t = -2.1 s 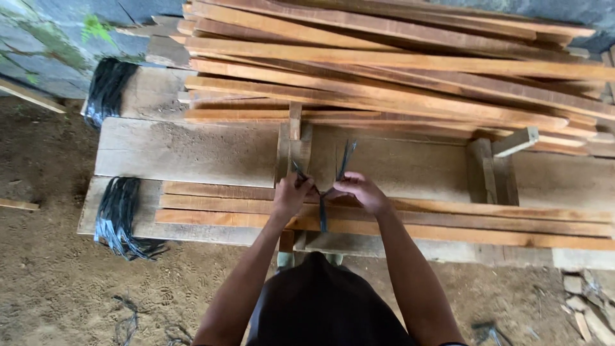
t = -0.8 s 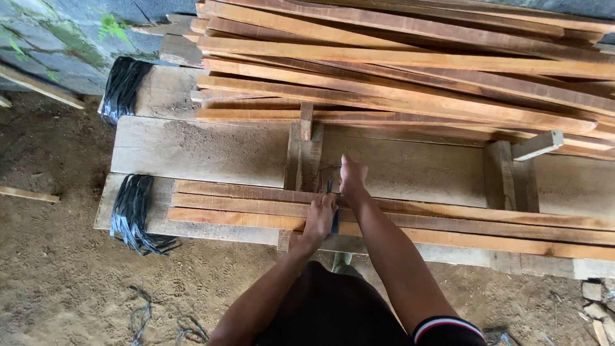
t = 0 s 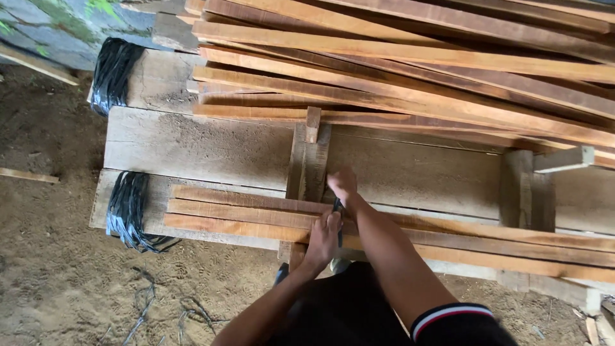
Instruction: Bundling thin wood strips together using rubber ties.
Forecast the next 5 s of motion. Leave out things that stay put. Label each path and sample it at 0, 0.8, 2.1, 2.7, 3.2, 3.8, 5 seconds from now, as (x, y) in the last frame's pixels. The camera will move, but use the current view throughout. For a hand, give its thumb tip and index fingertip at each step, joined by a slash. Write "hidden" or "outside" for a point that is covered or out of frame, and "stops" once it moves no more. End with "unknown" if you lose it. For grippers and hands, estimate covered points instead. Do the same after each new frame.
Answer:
left hand: (330, 208)/(339, 231) (331, 203)/(333, 209) (326, 194)/(335, 204) (328, 186)/(336, 194) (327, 192)/(336, 199) (329, 197)/(336, 203) (329, 194)/(336, 204)
right hand: (330, 179)/(333, 180) (342, 165)/(340, 171) (330, 175)/(332, 182) (331, 164)/(329, 170) (355, 165)/(356, 178) (330, 173)/(335, 179) (334, 163)/(335, 173)

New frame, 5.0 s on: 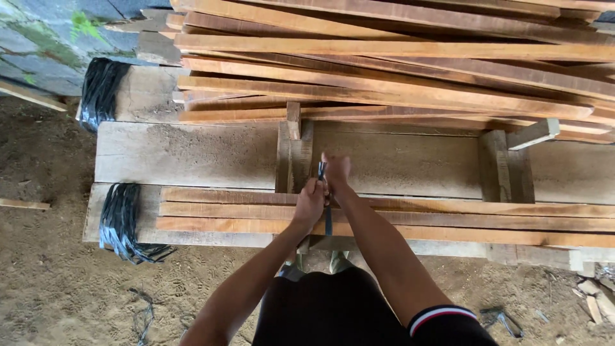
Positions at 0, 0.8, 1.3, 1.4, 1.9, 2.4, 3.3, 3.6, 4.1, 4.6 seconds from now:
left hand: (320, 181)/(328, 191) (323, 172)/(329, 170) (323, 175)/(330, 178) (322, 177)/(330, 184) (326, 185)/(326, 190) (323, 169)/(327, 173) (330, 179)/(326, 180) (328, 173)/(328, 177) (331, 185)/(332, 189) (338, 191)/(332, 187)
right hand: (324, 156)/(326, 165) (326, 172)/(328, 179) (323, 167)/(329, 175) (324, 166)/(329, 175) (323, 152)/(329, 161) (338, 186)/(345, 188) (331, 207)/(326, 190) (333, 207)/(328, 190) (347, 197)/(343, 193) (329, 170)/(333, 146)

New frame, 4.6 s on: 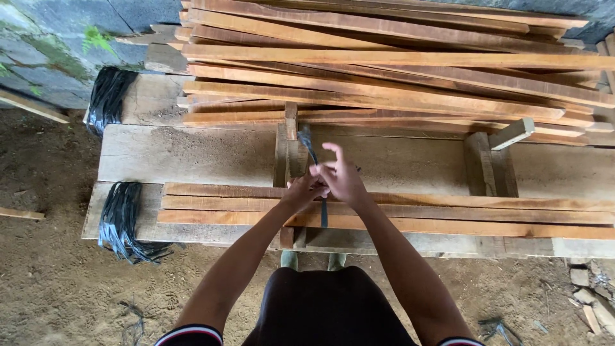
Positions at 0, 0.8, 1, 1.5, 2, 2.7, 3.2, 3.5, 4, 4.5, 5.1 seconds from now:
left hand: (330, 190)/(324, 187) (328, 187)/(324, 185) (326, 188)/(322, 183) (320, 189)/(315, 182) (319, 188)/(306, 180) (319, 188)/(320, 182) (321, 189)/(321, 185) (322, 189)/(319, 185) (316, 190)/(315, 189) (319, 186)/(316, 192) (317, 187)/(308, 199)
right hand: (320, 167)/(324, 146) (327, 191)/(326, 191) (328, 189)/(325, 188) (326, 191)/(325, 186) (322, 186)/(327, 188) (324, 183)/(329, 188) (326, 182)/(326, 185) (327, 182)/(330, 182) (328, 180)/(329, 180) (329, 167)/(335, 171) (324, 175)/(326, 161)

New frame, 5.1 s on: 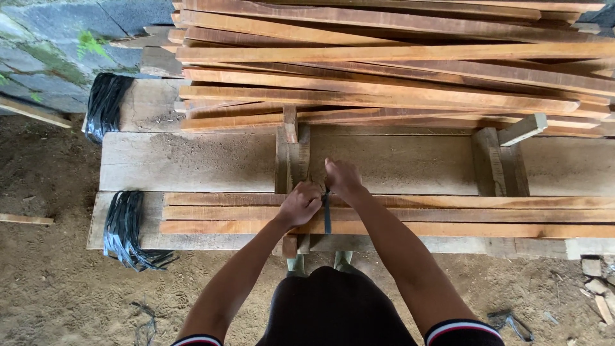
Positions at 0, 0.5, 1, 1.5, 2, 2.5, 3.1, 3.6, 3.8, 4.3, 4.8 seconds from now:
bundle of thin wood strips: (402, 215) (402, 215) (402, 213) (395, 213) (398, 212) (401, 204) (401, 194) (413, 196) stops
black rubber tie: (327, 199) (328, 197) (343, 192) stops
left hand: (321, 194)/(312, 206) (320, 192)/(314, 205) (303, 186)/(299, 186) (236, 189)/(229, 197) (233, 185)/(229, 193) (231, 201)/(223, 181) (237, 221)/(233, 193) (214, 223)/(217, 204) (175, 204)/(169, 204) (159, 210)/(147, 208) (136, 200)/(142, 200)
right hand: (328, 178)/(330, 163) (329, 171)/(330, 167) (341, 172)/(348, 179) (334, 184)/(349, 200) (333, 185)/(348, 200) (341, 186)/(352, 182) (253, 189)/(271, 181) (233, 198)/(255, 170) (232, 198)/(255, 172) (229, 202)/(253, 174) (229, 203)/(251, 175)

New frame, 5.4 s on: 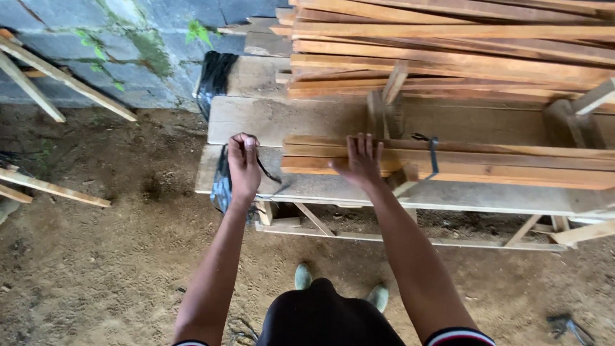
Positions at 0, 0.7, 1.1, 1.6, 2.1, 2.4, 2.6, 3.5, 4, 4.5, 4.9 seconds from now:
black rubber tie: (256, 159) (427, 167) (493, 174) (523, 149) (524, 113) (531, 98) (548, 97) (574, 113) (586, 114) (559, 143) (538, 158)
left hand: (250, 139)/(252, 142) (427, 163)/(419, 155) (452, 163)/(454, 157) (453, 127)/(459, 122) (484, 80)/(492, 81) (454, 65)/(460, 62) (471, 66)/(477, 64) (542, 85)/(541, 84) (581, 98)/(582, 99) (545, 146)/(548, 145) (547, 219)/(534, 219)
right hand: (332, 167)/(349, 137) (433, 181)/(428, 186) (533, 184)/(526, 191) (588, 170)/(580, 165) (524, 119)/(510, 118) (596, 127)/(585, 127) outside/(614, 131) outside (595, 128)/(584, 122) (560, 145)/(559, 147) (544, 157)/(539, 158)

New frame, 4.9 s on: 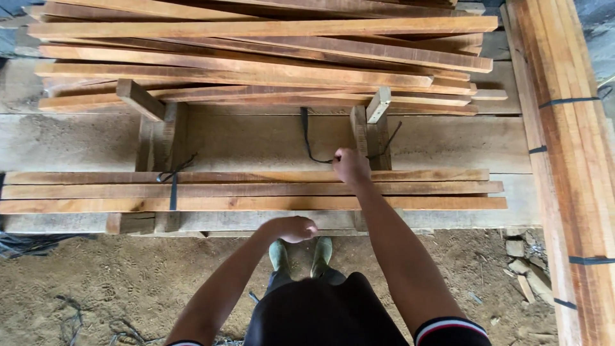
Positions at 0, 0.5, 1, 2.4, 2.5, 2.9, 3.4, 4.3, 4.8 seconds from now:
black rubber tie: (332, 161) (329, 172) (330, 174) (366, 197) (367, 189) (347, 179) (337, 174) stops
left hand: (314, 231)/(315, 228) (328, 211)/(326, 204) (335, 221)/(341, 209) (344, 216)/(346, 213) (346, 210)/(347, 209) (344, 158)/(344, 161) (337, 159)/(341, 162) (340, 163)/(336, 161) (342, 166)/(340, 164)
right hand: (334, 159)/(336, 159) (337, 166)/(339, 167) (335, 163)/(339, 161) (379, 178)/(357, 168) (368, 172)/(356, 161) (356, 159)/(355, 165) (355, 157)/(350, 155) (344, 156)/(342, 156) (349, 147)/(345, 150)

